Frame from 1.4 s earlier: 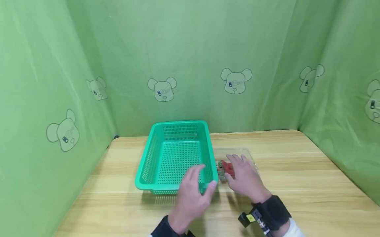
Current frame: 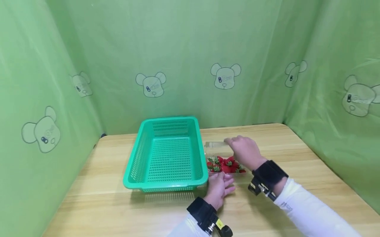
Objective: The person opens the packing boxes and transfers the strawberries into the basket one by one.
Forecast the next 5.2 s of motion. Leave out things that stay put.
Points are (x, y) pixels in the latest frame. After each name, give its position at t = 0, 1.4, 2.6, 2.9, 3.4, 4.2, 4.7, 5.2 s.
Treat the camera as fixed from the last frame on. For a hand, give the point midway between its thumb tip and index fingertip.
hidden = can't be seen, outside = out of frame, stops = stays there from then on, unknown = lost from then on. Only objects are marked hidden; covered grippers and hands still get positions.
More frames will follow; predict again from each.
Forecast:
red strawberry: hidden (233, 165) (232, 157) (232, 155) (233, 153) (230, 149) (223, 148) (220, 148)
left hand: (236, 173) (145, 158) (144, 163) stops
right hand: (240, 144) (236, 170) (232, 164) (232, 161) (231, 157) (230, 153) (223, 154) (219, 154)

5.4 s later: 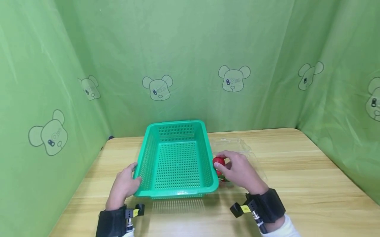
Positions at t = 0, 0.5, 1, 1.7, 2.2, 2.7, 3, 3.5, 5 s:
red strawberry: (218, 163) (213, 162) (207, 164) (203, 168) (202, 171) (186, 184) stops
right hand: (223, 161) (218, 161) (213, 165) (209, 169) (208, 171) (209, 173) (210, 171) (216, 166) (229, 170)

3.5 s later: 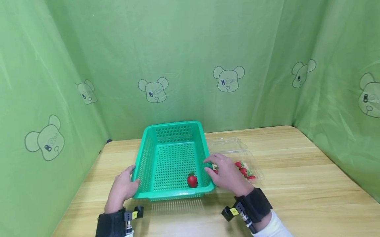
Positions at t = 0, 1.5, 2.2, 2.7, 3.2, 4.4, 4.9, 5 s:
red strawberry: hidden hidden hidden (223, 171) (224, 170) (226, 169) (227, 165) (227, 165)
right hand: (213, 165) (227, 169) (226, 176) (225, 174) (230, 172) (232, 169) stops

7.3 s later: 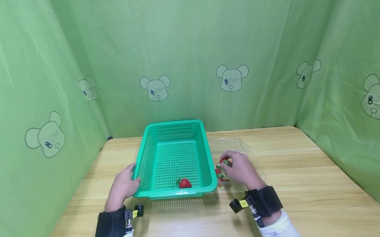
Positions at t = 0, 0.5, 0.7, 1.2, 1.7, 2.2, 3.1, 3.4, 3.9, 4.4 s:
red strawberry: (226, 162) (224, 161) (223, 161) (222, 160) (218, 160) (215, 161) (210, 164) (209, 165) (208, 166) (176, 189)
right hand: (229, 162) (227, 161) (227, 160) (225, 159) (222, 159) (220, 160) (215, 163) (213, 164) (211, 167) (210, 166)

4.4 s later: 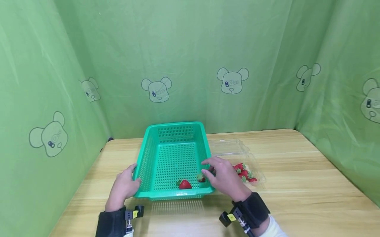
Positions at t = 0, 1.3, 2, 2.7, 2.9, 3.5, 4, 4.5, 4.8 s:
right hand: (210, 168) (221, 159) (228, 158) (231, 160) (232, 161) (235, 166) (235, 169) (234, 173) (235, 175)

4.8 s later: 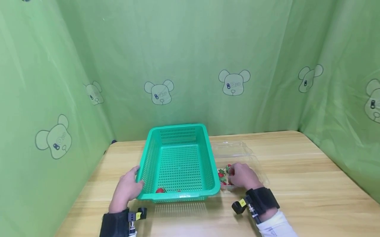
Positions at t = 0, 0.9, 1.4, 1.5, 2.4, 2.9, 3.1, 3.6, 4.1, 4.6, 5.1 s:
red strawberry: (232, 169) (232, 170) (233, 169) (233, 169) (234, 167) (234, 165) (234, 164) (233, 163) (232, 162) (229, 162) (226, 163)
right hand: (238, 177) (236, 173) (237, 171) (237, 170) (238, 167) (237, 165) (237, 165) (235, 163) (234, 163) (232, 162) (228, 164)

